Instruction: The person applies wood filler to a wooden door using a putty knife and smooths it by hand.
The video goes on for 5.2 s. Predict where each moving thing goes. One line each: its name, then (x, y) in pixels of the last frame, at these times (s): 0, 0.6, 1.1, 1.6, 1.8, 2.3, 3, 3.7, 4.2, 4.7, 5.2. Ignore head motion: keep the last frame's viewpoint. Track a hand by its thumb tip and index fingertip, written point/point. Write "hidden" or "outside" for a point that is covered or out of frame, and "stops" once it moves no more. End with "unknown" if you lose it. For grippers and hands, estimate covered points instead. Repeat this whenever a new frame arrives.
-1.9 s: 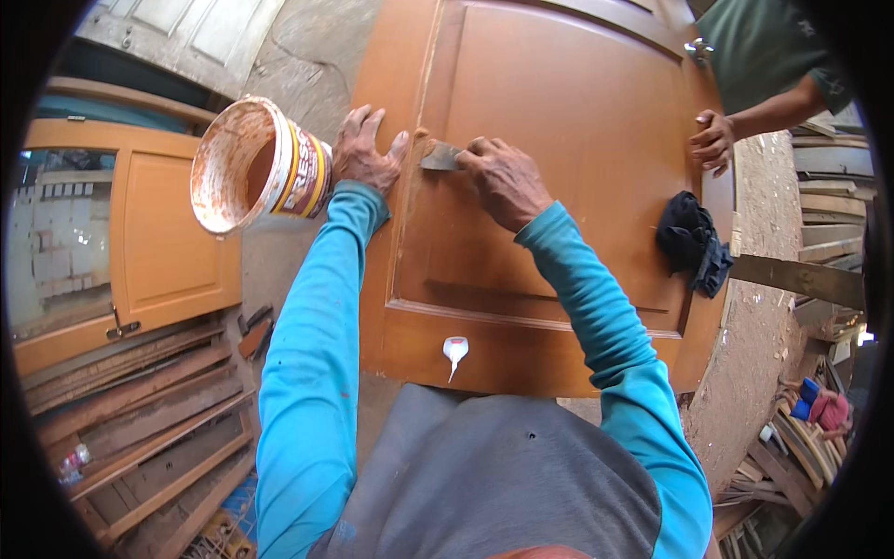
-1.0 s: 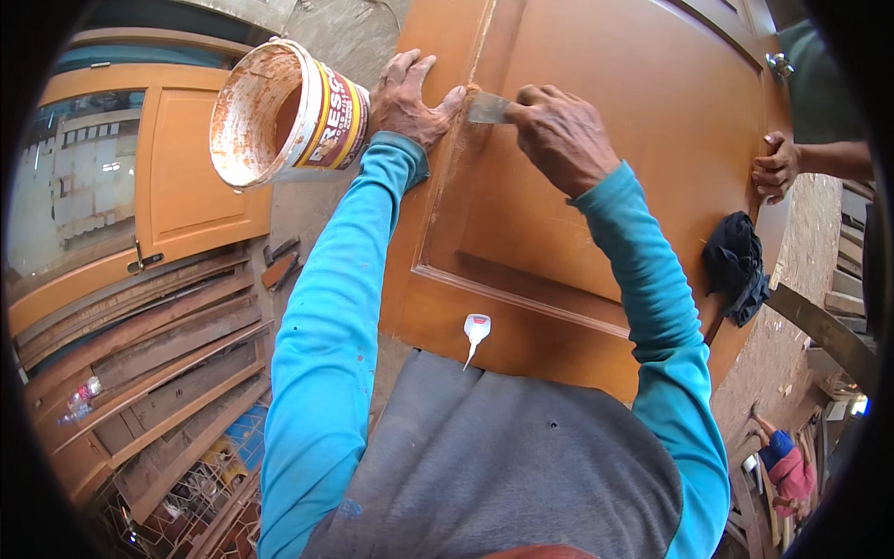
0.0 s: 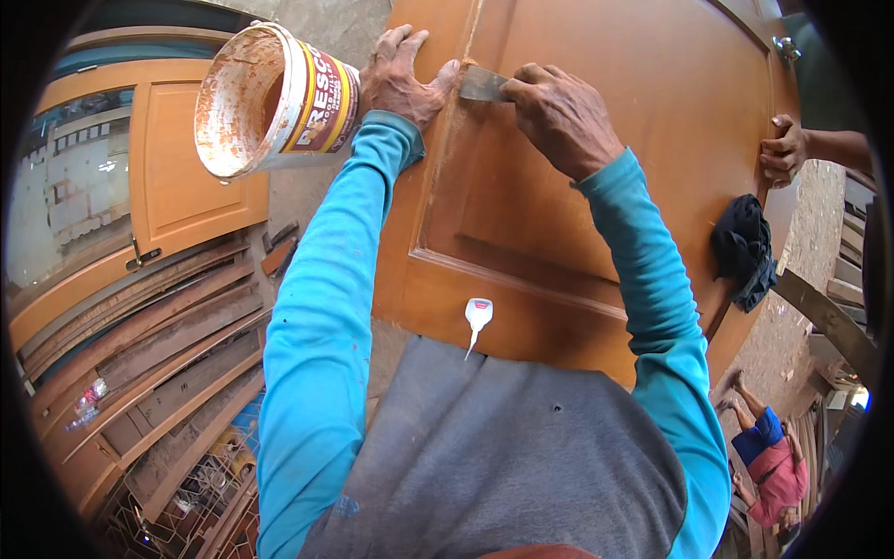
metal putty knife: (486, 85) (482, 82) (481, 83) (474, 101) (470, 108) (477, 112) (492, 71) (484, 62) (485, 66) (484, 48) (494, 54)
right hand: (520, 105)/(511, 100) (518, 110)/(514, 93) (498, 118)/(505, 115) (484, 134)/(492, 128) (481, 140)/(487, 134) (502, 153)/(500, 133) (523, 83)/(518, 79) (525, 76)/(505, 68) (527, 79)/(513, 74) (518, 60)/(511, 59) (532, 67)/(518, 63)

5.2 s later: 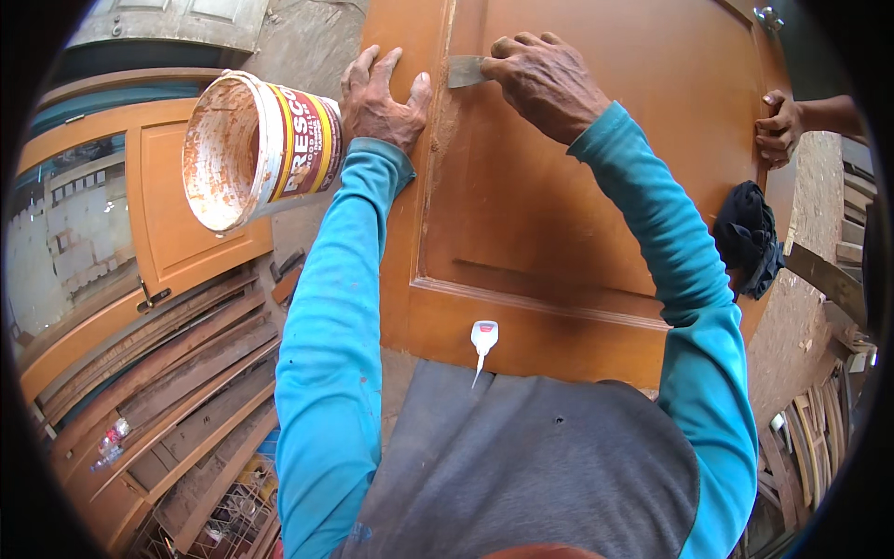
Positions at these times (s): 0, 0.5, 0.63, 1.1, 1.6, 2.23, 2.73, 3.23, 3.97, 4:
right hand: (510, 78)/(495, 75) (504, 77)/(487, 72) (504, 78)/(487, 73) (508, 82)/(487, 77) (504, 89)/(493, 89) (506, 74)/(486, 69) (499, 73)/(492, 62) (491, 81)/(485, 70) (486, 79)/(484, 74) (487, 74)/(485, 69)

